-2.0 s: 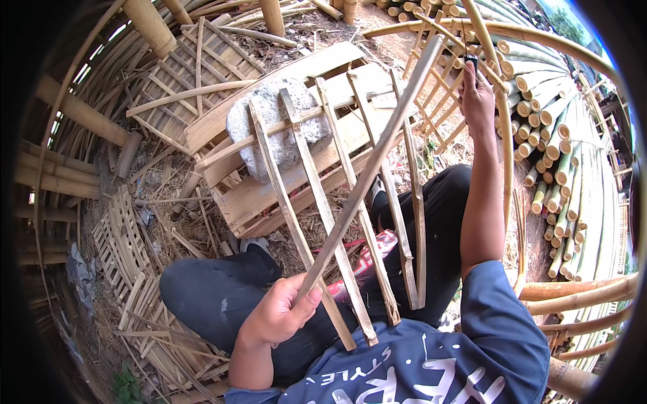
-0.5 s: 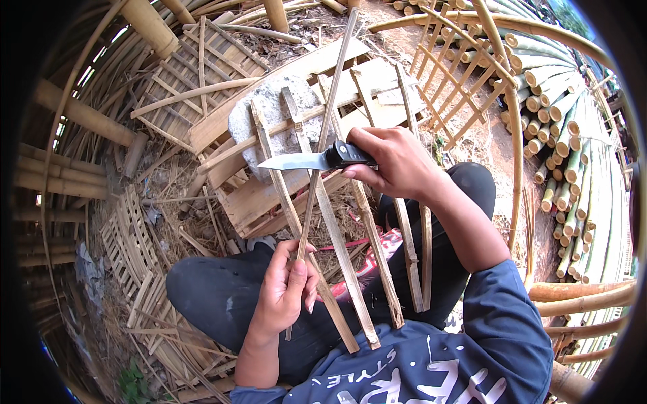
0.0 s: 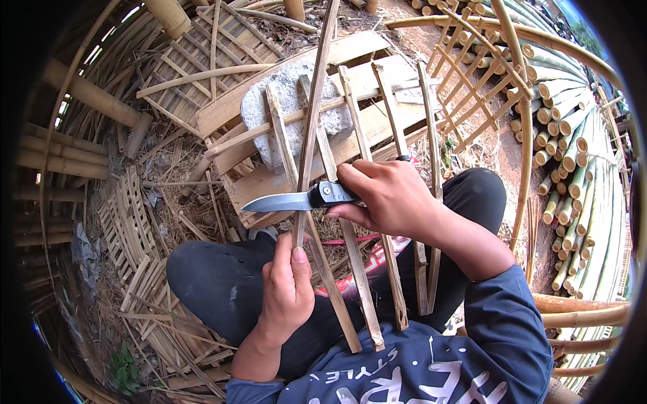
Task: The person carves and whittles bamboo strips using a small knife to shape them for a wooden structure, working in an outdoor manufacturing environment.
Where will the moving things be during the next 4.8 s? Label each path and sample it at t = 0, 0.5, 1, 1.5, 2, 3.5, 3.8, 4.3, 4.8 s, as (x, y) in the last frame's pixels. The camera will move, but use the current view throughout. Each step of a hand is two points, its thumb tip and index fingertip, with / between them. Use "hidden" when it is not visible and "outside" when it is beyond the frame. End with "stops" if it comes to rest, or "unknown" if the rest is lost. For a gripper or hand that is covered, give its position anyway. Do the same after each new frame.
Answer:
black-handled folding knife: (315, 197) (392, 94) (436, 61) (505, 83) (430, 113) (428, 147) (425, 150) (443, 118) (514, 88)
long bamboo strip: (313, 116) (350, 142) (370, 172) (336, 163) (374, 173) (383, 190) (381, 186) (382, 193) (373, 193)
left hand: (300, 247)/(307, 239) (319, 264)/(316, 249) (301, 297)/(301, 277) (286, 288)/(280, 269) (311, 296)/(306, 286) (325, 309)/(316, 299) (316, 310)/(309, 297) (323, 314)/(313, 302) (315, 313)/(308, 305)
right hand: (330, 217)/(347, 182) (390, 110)/(418, 110) (438, 75)/(454, 83) (503, 87)/(501, 103) (433, 130)/(448, 118) (436, 166)/(459, 155) (432, 173)/(456, 157) (447, 138)/(472, 130) (515, 94)/(518, 99)

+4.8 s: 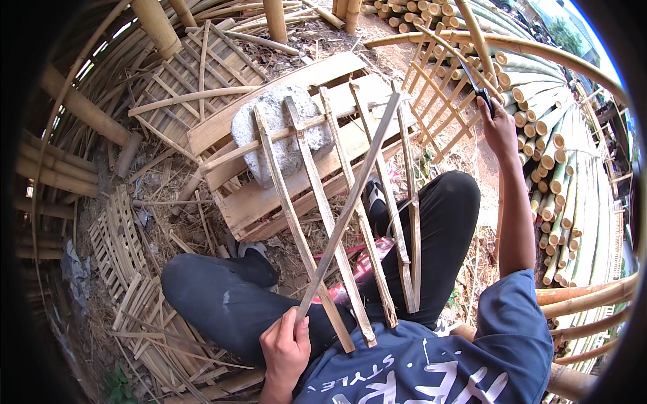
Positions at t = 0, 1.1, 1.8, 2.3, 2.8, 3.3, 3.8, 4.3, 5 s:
black-handled folding knife: (479, 93) (333, 267) (338, 242) (379, 172) (357, 214) (414, 88) (408, 134) (371, 213) (387, 153)
long bamboo strip: (352, 202) (342, 170) (345, 160) (353, 174) (355, 169) (373, 204) (354, 164) (372, 169) (362, 188)
left hand: (306, 317)/(299, 310) (321, 296)/(315, 275) (326, 283)/(316, 257) (331, 291)/(323, 270) (334, 293)/(323, 271) (334, 310)/(330, 291) (327, 301)/(319, 279) (345, 295)/(334, 278) (327, 302)/(321, 284)
right hand: (479, 98)/(484, 103) (351, 282)/(366, 250) (361, 253)/(378, 216) (386, 191)/(413, 171) (372, 233)/(393, 196) (418, 102)/(443, 99) (414, 151)/(438, 150) (387, 232)/(407, 203) (395, 170)/(422, 155)

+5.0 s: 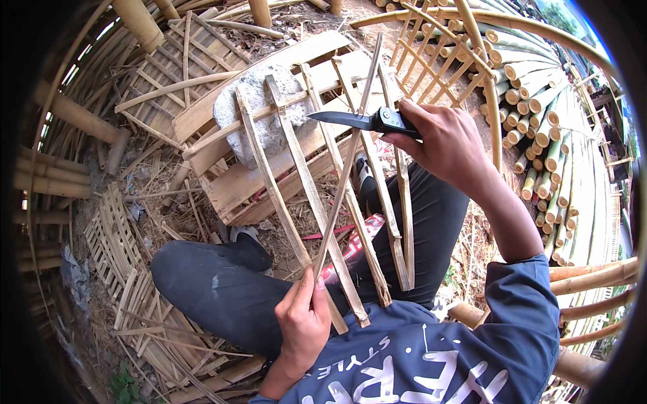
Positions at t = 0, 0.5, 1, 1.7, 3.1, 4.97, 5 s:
black-handled folding knife: (374, 122) (455, 56) (414, 123) (334, 236) (429, 90) (358, 196) (357, 196)
long bamboo strip: (350, 160) (361, 172) (311, 139) (332, 143) (379, 191) (356, 166) (356, 166)
left hand: (318, 280)/(311, 261) (312, 296)/(307, 277) (291, 279)/(293, 270) (310, 273)/(308, 251) (335, 304)/(327, 288) (334, 282)/(324, 270) (333, 282)/(321, 268)
right hand: (383, 139)/(411, 124) (455, 65)/(469, 70) (420, 142)/(442, 134) (352, 250)/(369, 214) (433, 104)/(452, 106) (374, 218)/(397, 189) (373, 218)/(396, 190)

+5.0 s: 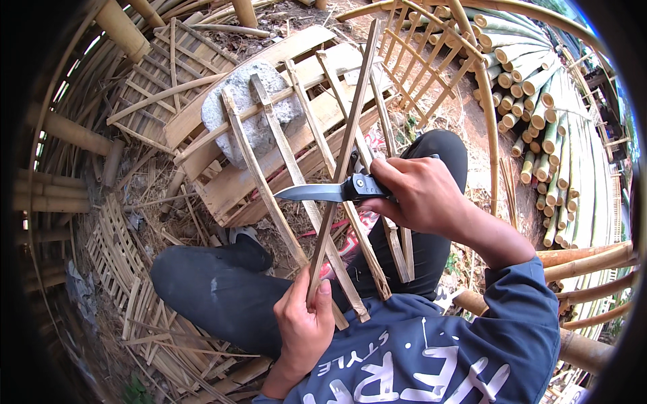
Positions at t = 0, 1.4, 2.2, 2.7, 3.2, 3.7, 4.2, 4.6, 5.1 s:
black-handled folding knife: (346, 190) (434, 87) (342, 226) (346, 166) (356, 145) (424, 50) (394, 126) (334, 239) (324, 235)
long bamboo strip: (344, 160) (322, 177) (342, 157) (336, 157) (343, 159) (375, 171) (323, 153) (322, 148) (310, 151)
left hand: (327, 279)/(315, 265) (312, 302)/(314, 298) (333, 282)/(327, 263) (324, 287)/(322, 269) (320, 297)/(314, 275) (319, 311)/(317, 293) (319, 290)/(326, 291) (321, 288)/(330, 297) (312, 294)/(322, 303)
right hand: (364, 211)/(385, 181) (437, 98)/(445, 101) (362, 243)/(380, 210) (360, 183)/(391, 159) (370, 165)/(395, 135) (422, 60)/(442, 59) (399, 148)/(417, 136) (354, 250)/(363, 214) (346, 247)/(358, 204)

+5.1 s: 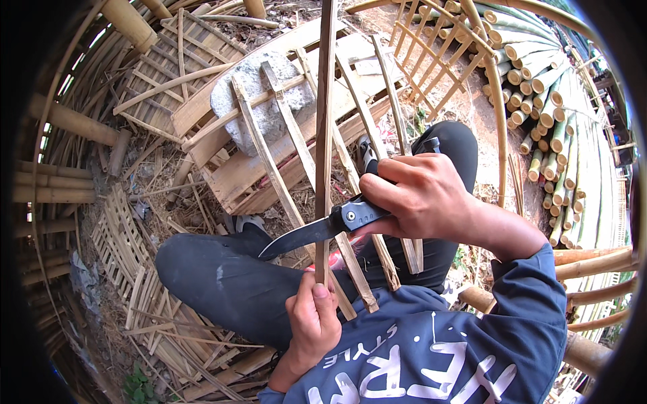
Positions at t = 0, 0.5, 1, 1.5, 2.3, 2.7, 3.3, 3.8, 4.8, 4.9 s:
black-handled folding knife: (337, 221) (371, 95) (360, 172) (380, 99) (435, 81) (358, 189) (358, 199) (402, 80) (428, 93) (394, 143)
long bamboo strip: (323, 136) (343, 140) (352, 136) (356, 145) (329, 159) (346, 153) (346, 152) (376, 166) (369, 157) (365, 155)
left hand: (322, 281)/(331, 292) (331, 291)/(339, 302) (337, 282)/(338, 293) (332, 296)/(333, 307) (330, 284)/(337, 296) (348, 290)/(346, 302) (351, 297)/(353, 304) (364, 302)/(362, 310) (361, 282)/(354, 296) (357, 282)/(352, 295)
right hand: (359, 234)/(371, 190) (377, 118)/(409, 96) (376, 191)/(397, 156) (387, 123)/(419, 100) (437, 94)/(445, 100) (377, 206)/(397, 175) (376, 216)/(400, 178) (411, 96)/(434, 89) (435, 113)/(448, 110) (408, 161)/(429, 144)

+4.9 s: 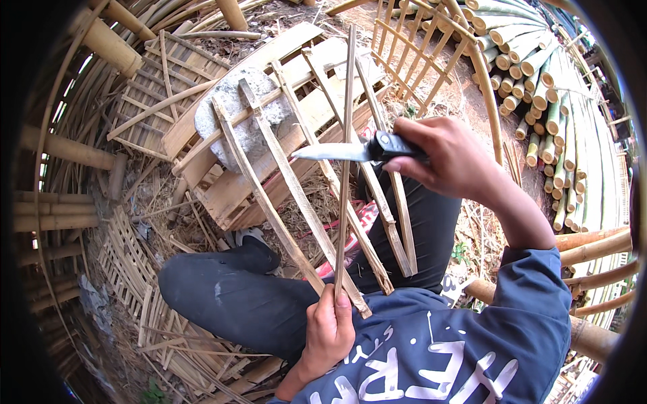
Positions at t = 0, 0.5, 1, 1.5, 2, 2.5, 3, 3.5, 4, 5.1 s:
black-handled folding knife: (370, 150) (347, 212) (374, 124) (422, 40) (377, 132) (347, 197) (344, 182) (399, 52) (369, 180) (348, 219)
long bamboo strip: (346, 164) (339, 156) (353, 170) (357, 162) (318, 161) (342, 152) (335, 150) (364, 180) (313, 164) (340, 162)
left hand: (347, 291)/(344, 304) (337, 297)/(331, 309) (343, 302)/(336, 313) (340, 303)/(335, 311) (320, 287)/(316, 275) (331, 284)/(312, 258) (327, 283)/(306, 257) (336, 298)/(325, 273) (321, 287)/(315, 265) (335, 290)/(325, 264)
right hand: (385, 168)/(407, 147) (365, 228)/(382, 189) (381, 142)/(413, 123) (424, 48)/(440, 49) (386, 151)/(404, 129) (364, 213)/(381, 179) (360, 199)/(382, 161) (404, 65)/(428, 66) (378, 198)/(396, 165) (364, 236)/(385, 205)

